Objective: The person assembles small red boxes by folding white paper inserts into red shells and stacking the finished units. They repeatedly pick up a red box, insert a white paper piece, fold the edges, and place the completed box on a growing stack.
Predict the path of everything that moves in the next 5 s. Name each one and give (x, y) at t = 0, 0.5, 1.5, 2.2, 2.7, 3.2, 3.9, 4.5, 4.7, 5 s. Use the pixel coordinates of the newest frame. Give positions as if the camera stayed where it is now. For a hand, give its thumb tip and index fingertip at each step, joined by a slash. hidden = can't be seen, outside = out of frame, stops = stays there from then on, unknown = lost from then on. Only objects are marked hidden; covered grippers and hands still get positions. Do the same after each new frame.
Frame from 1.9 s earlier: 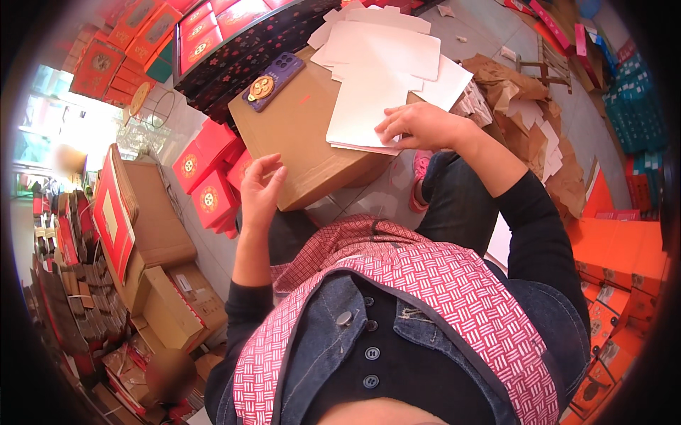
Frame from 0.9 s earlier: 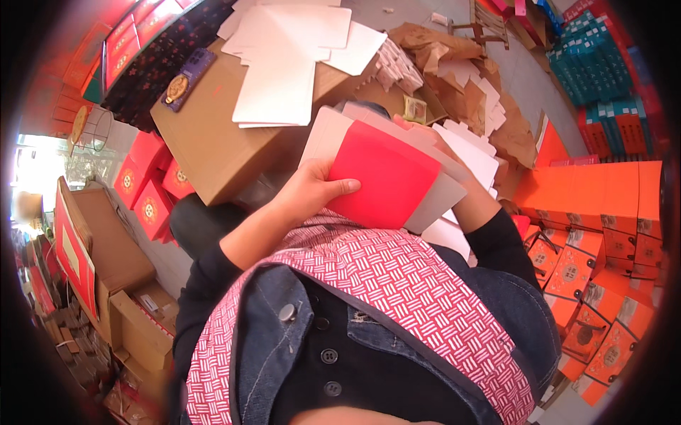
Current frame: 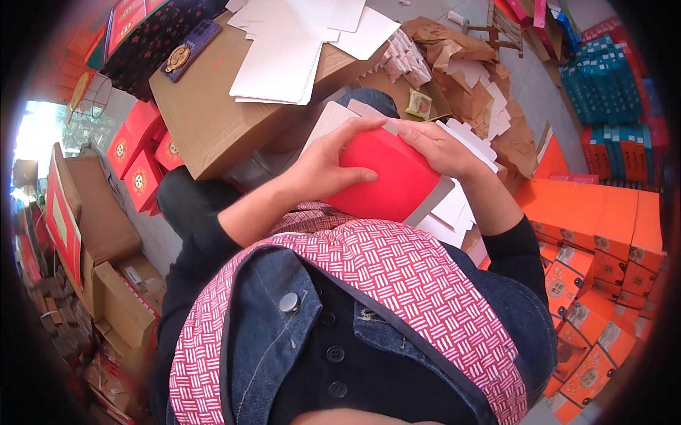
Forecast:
left hand: (373, 170)/(378, 128) (375, 177)/(370, 147) (375, 176)/(366, 148) (373, 178)/(366, 151) (369, 177)/(363, 148) (371, 183)/(367, 150) (371, 179)/(368, 160) (373, 175)/(373, 166) (371, 168)/(372, 159) (372, 168)/(372, 158)
right hand: (401, 131)/(378, 121) (403, 136)/(379, 123) (397, 144)/(377, 120) (391, 141)/(369, 116) (396, 152)/(373, 127) (393, 147)/(369, 121) (391, 155)/(365, 130) (394, 162)/(371, 137) (410, 161)/(385, 140) (407, 153)/(388, 140)

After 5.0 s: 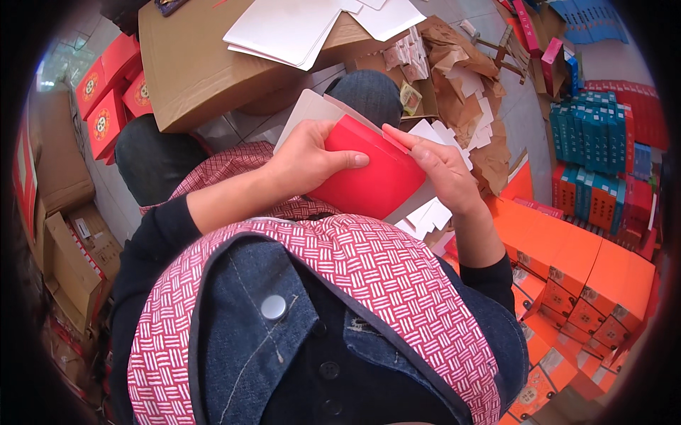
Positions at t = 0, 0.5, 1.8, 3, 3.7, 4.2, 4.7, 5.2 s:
red folding paper box: (364, 170) (371, 173) (353, 170) (353, 174) (351, 173) (366, 120) (368, 144) (372, 151)
left hand: (366, 157)/(365, 145) (366, 175)/(385, 135) (354, 155)/(353, 143) (356, 150)/(361, 147) (356, 154)/(360, 150) (353, 111)/(334, 51) (356, 96)/(364, 91) (351, 100)/(362, 95)
right hand: (409, 151)/(388, 131) (398, 146)/(382, 132) (389, 155)/(373, 132) (397, 176)/(377, 145) (394, 182)/(375, 150) (415, 146)/(426, 114) (429, 128)/(411, 114) (445, 104)/(424, 101)

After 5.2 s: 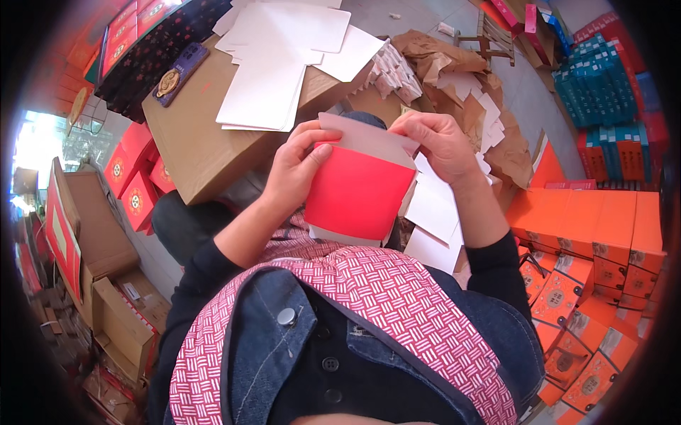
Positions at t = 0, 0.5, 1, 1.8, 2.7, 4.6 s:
left hand: (329, 146)/(339, 139) (335, 151)/(335, 140) (336, 151)/(333, 134) (338, 154)/(337, 136) (383, 154)/(380, 147) (348, 163)/(344, 124)
right hand: (410, 122)/(393, 126) (367, 154)/(352, 132) (369, 144)/(347, 125) (367, 144)/(350, 136) (398, 142)/(390, 133) (368, 146)/(362, 139)

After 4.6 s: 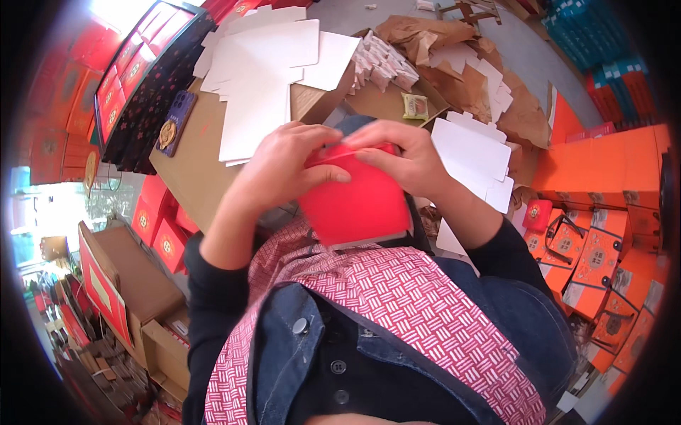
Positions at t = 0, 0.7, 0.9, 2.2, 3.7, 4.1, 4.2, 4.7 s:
red folding paper box: (353, 194) (220, 160) (217, 167) (213, 155) (328, 192) (347, 195) stops
left hand: (347, 174)/(335, 136) (183, 172)/(197, 165) (183, 177)/(198, 167) (187, 169)/(202, 151) (293, 170)/(302, 167) (322, 170)/(323, 161) (325, 168)/(323, 159) (336, 173)/(314, 151)
right hand: (362, 152)/(355, 147) (348, 81)/(349, 75) (334, 96)/(335, 92) (401, 54)/(402, 48) (356, 150)/(352, 151) (374, 114)/(366, 118) (355, 144)/(348, 144) (358, 150)/(336, 139)

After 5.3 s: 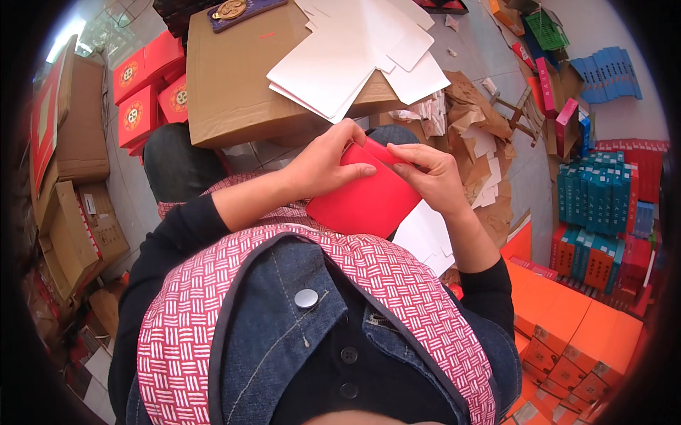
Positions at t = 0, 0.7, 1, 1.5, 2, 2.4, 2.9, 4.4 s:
red folding paper box: (364, 191) (362, 198) (361, 197) (361, 198) (358, 196) (355, 195) (341, 145) (222, 91)
red box with round emblem: (177, 100) (177, 100) (177, 100) (177, 100) (177, 100) (177, 100) (177, 100) (189, 94)
left hand: (370, 171)/(361, 143) (372, 178)/(375, 153) (367, 174)/(367, 152) (366, 180)/(371, 161) (374, 185)/(370, 153) (369, 175)/(363, 152) (295, 106)/(286, 95) (210, 118)/(226, 97)
right hand: (397, 166)/(390, 146) (395, 166)/(386, 157) (424, 179)/(419, 170) (416, 178)/(416, 174) (407, 187)/(402, 174) (406, 185)/(399, 177) (420, 130)/(415, 108) (328, 123)/(324, 103)

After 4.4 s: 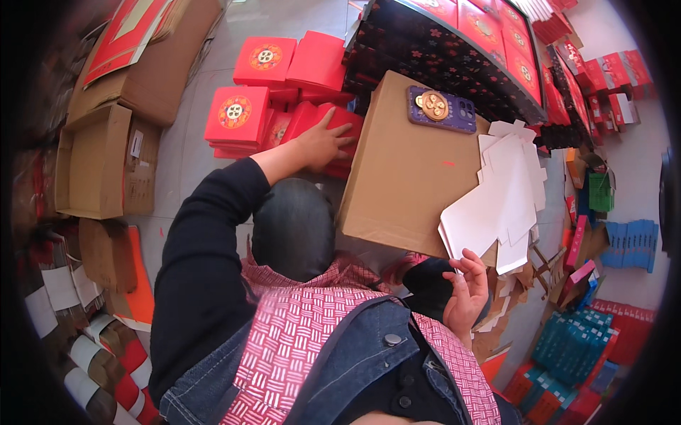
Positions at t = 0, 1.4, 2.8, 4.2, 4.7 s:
red folding paper box: (338, 136) (354, 144) (347, 143) (306, 126) (320, 133)
red box with round emblem: (319, 130) (335, 149) (323, 142) (296, 140) (306, 145)
red box with round emblem: (299, 124) (313, 137) (302, 135) (278, 137) (278, 137)
left hand: (325, 166)/(349, 156) (330, 188)/(325, 180) (306, 157)/(289, 131) (283, 176)/(280, 176) (193, 132)/(203, 131)
right hand: (457, 276)/(462, 259) (371, 278)/(367, 276) (346, 178)/(341, 168) (331, 159)/(332, 141) (342, 151)/(343, 146)

